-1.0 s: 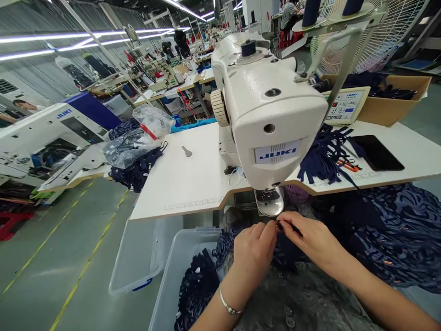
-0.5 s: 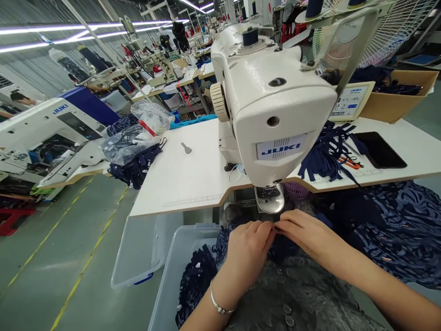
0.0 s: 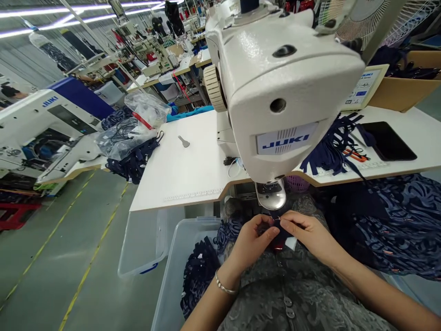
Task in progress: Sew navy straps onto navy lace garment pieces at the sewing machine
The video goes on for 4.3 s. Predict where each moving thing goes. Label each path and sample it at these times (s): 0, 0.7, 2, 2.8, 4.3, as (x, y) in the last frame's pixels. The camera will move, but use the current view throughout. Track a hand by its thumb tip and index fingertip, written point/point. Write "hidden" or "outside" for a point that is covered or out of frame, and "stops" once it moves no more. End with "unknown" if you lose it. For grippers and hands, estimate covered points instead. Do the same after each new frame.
navy lace garment piece with strap: (277, 236) (276, 230) (275, 206) (270, 200) (266, 193)
left hand: (278, 228)/(276, 226) (277, 230)/(279, 234) (265, 204)/(270, 195) (276, 212)/(279, 198) (280, 206)/(274, 189)
right hand: (280, 222)/(275, 227) (280, 226)/(276, 225) (275, 196)/(272, 194) (276, 174)/(276, 178) (271, 170)/(264, 164)

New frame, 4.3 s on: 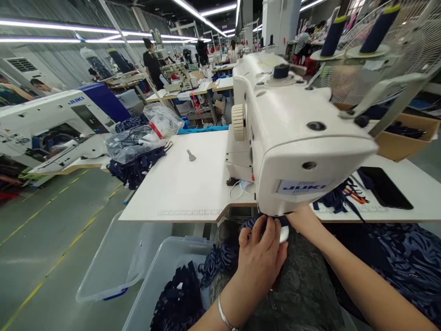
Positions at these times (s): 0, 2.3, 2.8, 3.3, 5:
white lidded cup: hidden (298, 125) (304, 110) (383, 145) (310, 283)
right hand: (276, 201)/(268, 193) (298, 119)/(300, 116) (299, 110)/(307, 100) (371, 155)/(392, 115) outside/(373, 329)

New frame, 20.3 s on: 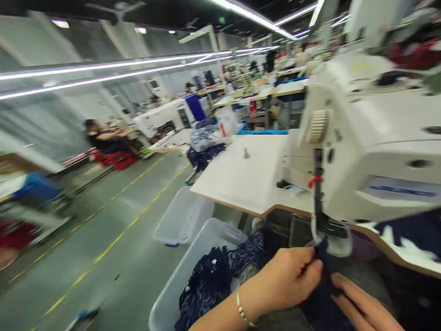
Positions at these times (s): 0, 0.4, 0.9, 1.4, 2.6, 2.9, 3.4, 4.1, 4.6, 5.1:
navy lace garment piece with strap: (324, 294) (345, 283) (364, 281) (362, 275) (360, 275) (360, 274) (361, 276) (361, 275) (351, 262) (355, 264)
left hand: (325, 266)/(328, 276) (339, 271)/(322, 285) (350, 256)/(340, 240) (328, 251)/(345, 242) (329, 248)/(342, 233) (330, 247)/(341, 232) (328, 247)/(341, 232) (328, 249)/(341, 234) (326, 244)/(333, 231) (338, 251)/(338, 233)
right hand: (335, 295)/(326, 281) (348, 298)/(332, 291) (368, 256)/(365, 266) (364, 234)/(361, 238) (352, 224)/(348, 233) (352, 224)/(347, 232) (351, 224)/(350, 234) (350, 224)/(349, 236) (355, 228)/(348, 227) (370, 260)/(367, 262)

